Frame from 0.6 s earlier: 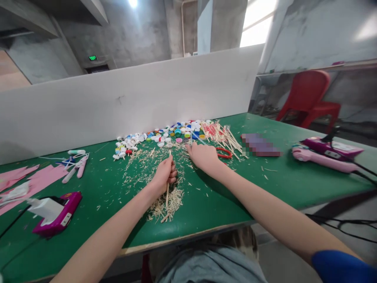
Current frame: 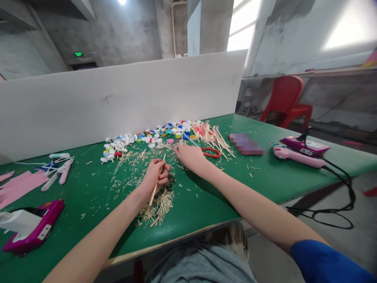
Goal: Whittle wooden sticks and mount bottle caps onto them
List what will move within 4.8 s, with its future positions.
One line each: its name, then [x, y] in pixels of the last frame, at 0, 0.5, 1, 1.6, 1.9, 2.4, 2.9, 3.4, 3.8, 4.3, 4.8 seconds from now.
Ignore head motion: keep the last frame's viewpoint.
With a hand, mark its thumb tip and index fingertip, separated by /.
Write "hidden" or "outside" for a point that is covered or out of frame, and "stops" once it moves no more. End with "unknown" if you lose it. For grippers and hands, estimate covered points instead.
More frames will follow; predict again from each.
long wooden stick: [157, 180] [152, 151] [148, 142] [155, 143] [154, 144] [152, 145] [151, 140] [151, 146] [160, 146] [168, 156] [150, 142]
red and black utility knife: hidden hidden hidden hidden hidden hidden [179, 162] [181, 167] [177, 172] [173, 166] [175, 167]
left hand: [166, 161]/[162, 159] [164, 163]/[166, 159] [157, 152]/[157, 160] [160, 157]/[160, 163] [158, 157]/[159, 163] [156, 157]/[156, 165] [155, 158]/[151, 164] [156, 161]/[153, 170] [156, 164]/[149, 174] [153, 166]/[151, 171] [150, 158]/[151, 167]
right hand: [175, 149]/[181, 149] [174, 150]/[179, 151] [166, 163]/[170, 163] [167, 163]/[164, 162] [166, 163]/[162, 160] [164, 163]/[161, 160] [158, 166]/[158, 164] [158, 165]/[163, 170] [156, 173]/[157, 177] [157, 176]/[157, 171] [154, 170]/[158, 172]

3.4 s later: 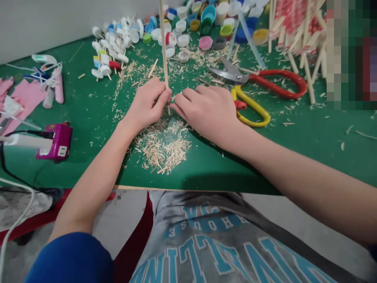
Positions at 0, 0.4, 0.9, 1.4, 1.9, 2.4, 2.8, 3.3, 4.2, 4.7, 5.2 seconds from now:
long wooden stick: [164, 55] [185, 54] [197, 82] [163, 41] [161, 53] [168, 51] [168, 50] [166, 53] [168, 57] stops
red and black utility knife: [217, 108] [205, 114] [201, 104] [205, 105] [209, 110] [210, 111] [210, 109] [212, 112] [209, 103] [212, 101] [212, 104]
left hand: [173, 91]/[168, 105] [173, 96]/[161, 112] [167, 101]/[163, 108] [162, 84]/[165, 101] [166, 88]/[167, 102] [170, 91]/[169, 102] [170, 90]/[167, 103] [169, 90]/[169, 103] [170, 88]/[170, 102] [170, 87]/[169, 102] [170, 86]/[166, 101]
right hand: [176, 101]/[183, 106] [171, 112]/[174, 116] [172, 117]/[173, 109] [168, 109]/[176, 108] [170, 104]/[181, 108] [171, 103]/[183, 105] [171, 103]/[183, 106] [172, 104]/[183, 109] [173, 103]/[182, 107] [173, 100]/[186, 103] [174, 105]/[186, 107]

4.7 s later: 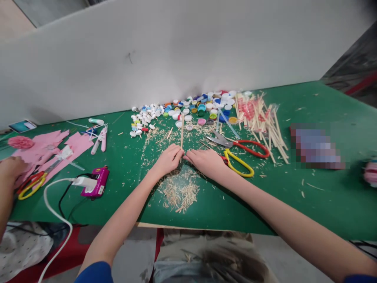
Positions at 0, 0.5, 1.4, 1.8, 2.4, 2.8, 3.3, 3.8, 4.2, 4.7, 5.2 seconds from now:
left hand: [183, 151]/[181, 158] [183, 150]/[179, 158] [182, 149]/[182, 155] [183, 148]/[180, 154] stops
right hand: [184, 158]/[192, 158] [184, 160]/[192, 161] [186, 160]/[189, 158] [188, 158]/[190, 157] [188, 159]/[188, 157] [190, 160]/[187, 156] [190, 158]/[188, 155] [193, 158]/[191, 156] [189, 159]/[190, 156] [192, 158]/[187, 152] [191, 158]/[186, 151]

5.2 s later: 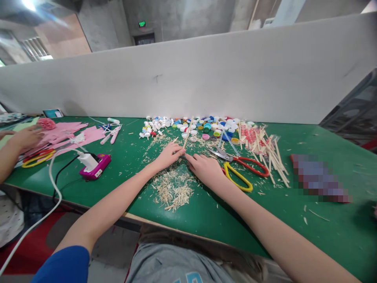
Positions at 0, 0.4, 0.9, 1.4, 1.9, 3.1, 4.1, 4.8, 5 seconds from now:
long wooden stick: [187, 139] [187, 140] [186, 140] [185, 136] [188, 135] [185, 135] [185, 135] [182, 132] [180, 134]
red and black utility knife: [208, 167] [208, 169] hidden hidden hidden [195, 163] stops
right hand: [191, 163]/[188, 156] [192, 167]/[185, 159] [195, 164]/[185, 154] [195, 164]/[186, 155] [191, 167]/[184, 162] [190, 164]/[194, 161] [192, 164]/[202, 164] [194, 163]/[190, 157] [193, 164]/[191, 158]

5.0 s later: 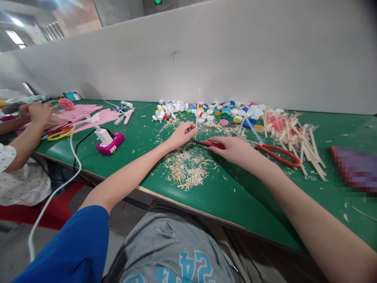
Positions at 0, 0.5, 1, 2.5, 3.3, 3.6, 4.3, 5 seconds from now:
long wooden stick: [197, 115] [185, 121] [185, 121] [192, 117] [187, 121] [185, 120] [187, 119] [189, 118]
red and black utility knife: [211, 145] [204, 150] [210, 144] [209, 153] [206, 152] [204, 152] [202, 152] [206, 154]
left hand: [198, 128]/[196, 133] [189, 114]/[189, 125] [187, 113]/[188, 124] [195, 115]/[194, 131] [192, 114]/[190, 130] [189, 114]/[187, 128] [191, 116]/[187, 128] [194, 118]/[190, 128]
right hand: [210, 147]/[208, 142] [211, 157]/[200, 148] [210, 153]/[204, 141] [213, 157]/[200, 145] [210, 157]/[200, 145] [208, 157]/[197, 145] [206, 156]/[196, 144] [210, 159]/[199, 146]

